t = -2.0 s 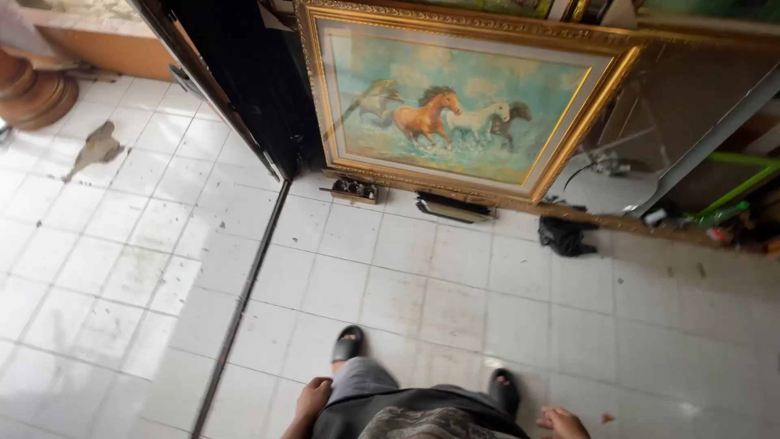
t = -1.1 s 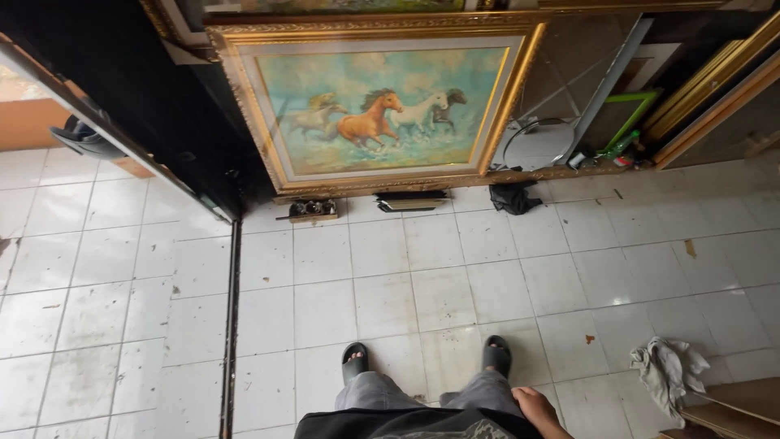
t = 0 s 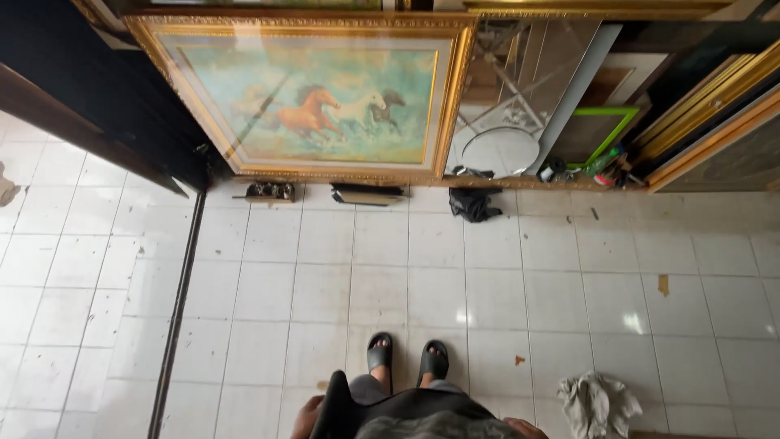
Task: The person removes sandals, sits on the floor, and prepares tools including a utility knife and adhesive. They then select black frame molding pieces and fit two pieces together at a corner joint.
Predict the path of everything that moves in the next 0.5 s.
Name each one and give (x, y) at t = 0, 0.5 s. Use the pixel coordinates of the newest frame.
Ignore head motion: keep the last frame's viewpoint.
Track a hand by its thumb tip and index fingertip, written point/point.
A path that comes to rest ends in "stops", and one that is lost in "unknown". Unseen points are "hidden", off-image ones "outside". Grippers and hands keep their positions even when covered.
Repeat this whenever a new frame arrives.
left hand: (325, 393)/(327, 393) (276, 325)/(289, 334)

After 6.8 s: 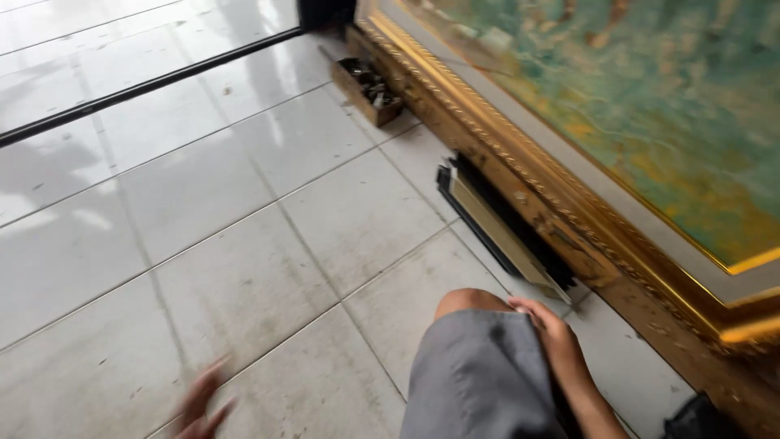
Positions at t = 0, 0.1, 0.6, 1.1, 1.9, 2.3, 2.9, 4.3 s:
wooden tray with three nail cups: (367, 90) (367, 90) (367, 90) (367, 90) (367, 90) (369, 92) (355, 164) (297, 278)
small white glue bottle: hidden hidden hidden hidden hidden (377, 104) (377, 104) (301, 285)
right hand: (524, 308)/(511, 300) (537, 290)/(526, 280) (549, 267)/(548, 251) (559, 276)/(565, 255) (412, 158)/(415, 146) (392, 129)/(383, 113) (367, 217)/(347, 201) (271, 284)/(276, 280)

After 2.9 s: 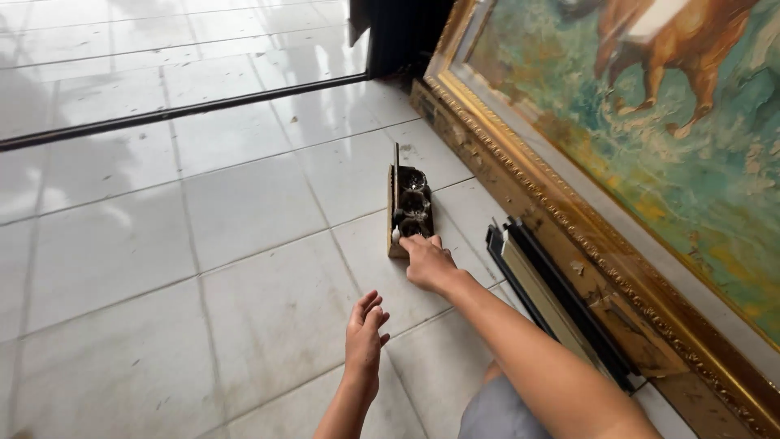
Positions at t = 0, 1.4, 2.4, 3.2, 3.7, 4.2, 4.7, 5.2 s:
wooden tray with three nail cups: (412, 210) (358, 318) (363, 305) (358, 314) (385, 267) (439, 184) (461, 185) (461, 185)
small white glue bottle: (396, 233) (326, 340) (293, 386) (293, 344) (323, 271) (392, 211) (550, 314) hidden
left hand: (377, 312)/(378, 295) (314, 395)/(311, 353) (307, 391)/(310, 387) (317, 338)/(299, 341) (346, 271)/(326, 265) (406, 229)/(405, 210) (564, 323)/(579, 306) outside
right hand: (420, 264)/(400, 245) (331, 319)/(334, 316) (347, 363)/(347, 350) (409, 296)/(422, 296) (434, 269)/(439, 266) (468, 210)/(478, 218) (608, 306)/(607, 294) outside

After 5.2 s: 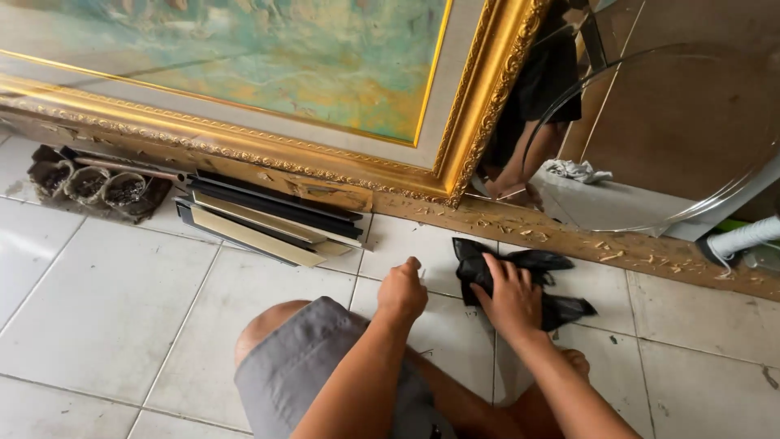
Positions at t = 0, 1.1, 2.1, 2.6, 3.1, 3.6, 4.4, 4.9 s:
black plastic bag: (524, 283) (378, 220) (371, 279) (395, 308) (395, 308) (445, 275) (502, 264) (502, 264)
orange and white glue box: hidden hidden (381, 237) (373, 221) (376, 235) (377, 249) (386, 258) (392, 254)
red and white utility knife pack: hidden (405, 296) (426, 253) (451, 334) stops
left hand: (423, 289)/(418, 269) (345, 215)/(353, 217) (359, 255)/(352, 251) (387, 264)/(367, 256) (383, 250)/(366, 236) (378, 265)/(371, 238) (385, 272)/(386, 256) (386, 259)/(383, 246)
right hand: (473, 285)/(484, 254) (437, 247)/(445, 227) (446, 241)/(448, 249) (372, 241)/(387, 198) (378, 254)/(386, 230) (454, 254)/(438, 252) (391, 259)/(402, 256) (400, 259)/(416, 259)

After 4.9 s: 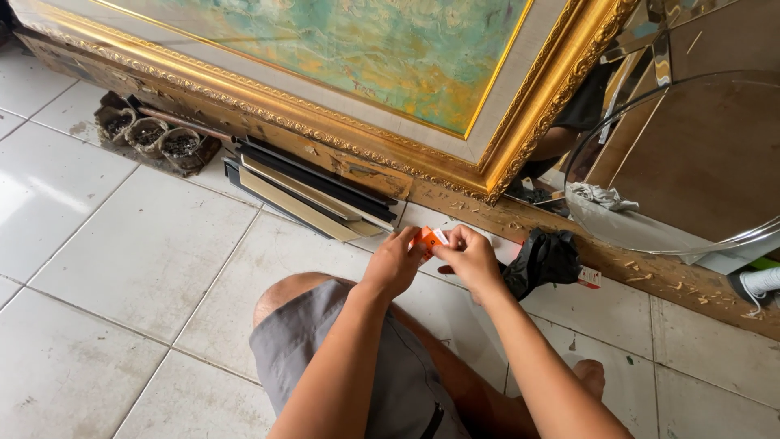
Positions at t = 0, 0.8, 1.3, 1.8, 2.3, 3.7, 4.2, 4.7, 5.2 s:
orange and white glue box: (429, 240) (424, 271) hidden hidden hidden (415, 275) stops
white glue bottle with pointed nozzle: hidden (452, 254) (434, 245) (432, 236) (424, 236) (405, 225) (420, 234) (377, 206) (129, 235)
left hand: (423, 244)/(420, 233) (423, 273)/(415, 264) (435, 262)/(433, 244) (437, 244)/(439, 232) (415, 230)/(439, 232) (410, 224)/(415, 231) (426, 234)/(425, 237) (380, 208)/(383, 200) (127, 236)/(153, 236)
right hand: (438, 246)/(453, 248) (461, 244)/(460, 243) (446, 235)/(445, 231) (448, 219)/(448, 219) (454, 246)/(454, 240) (401, 211)/(407, 234) (440, 202)/(442, 228) (394, 216)/(386, 205) (174, 214)/(187, 220)

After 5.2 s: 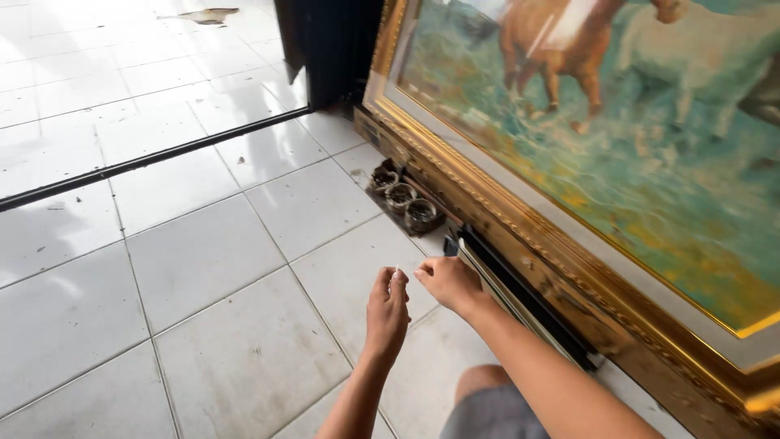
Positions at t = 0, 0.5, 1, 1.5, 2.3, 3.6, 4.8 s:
wooden tray with three nail cups: (403, 199) (403, 200) (377, 245) (393, 299) stops
white glue bottle with pointed nozzle: (397, 274) (390, 275) (383, 276) (393, 336) outside outside hidden
red and white utility knife pack: outside outside outside outside outside outside (265, 429)
left hand: (399, 275)/(409, 282) (373, 257)/(384, 275) (386, 281)/(394, 271) (401, 346)/(400, 324) outside outside outside/(259, 418)
right hand: (422, 270)/(423, 277) (409, 238)/(409, 219) (393, 297)/(391, 271) (427, 364)/(418, 337) outside outside (287, 406)/(293, 380)

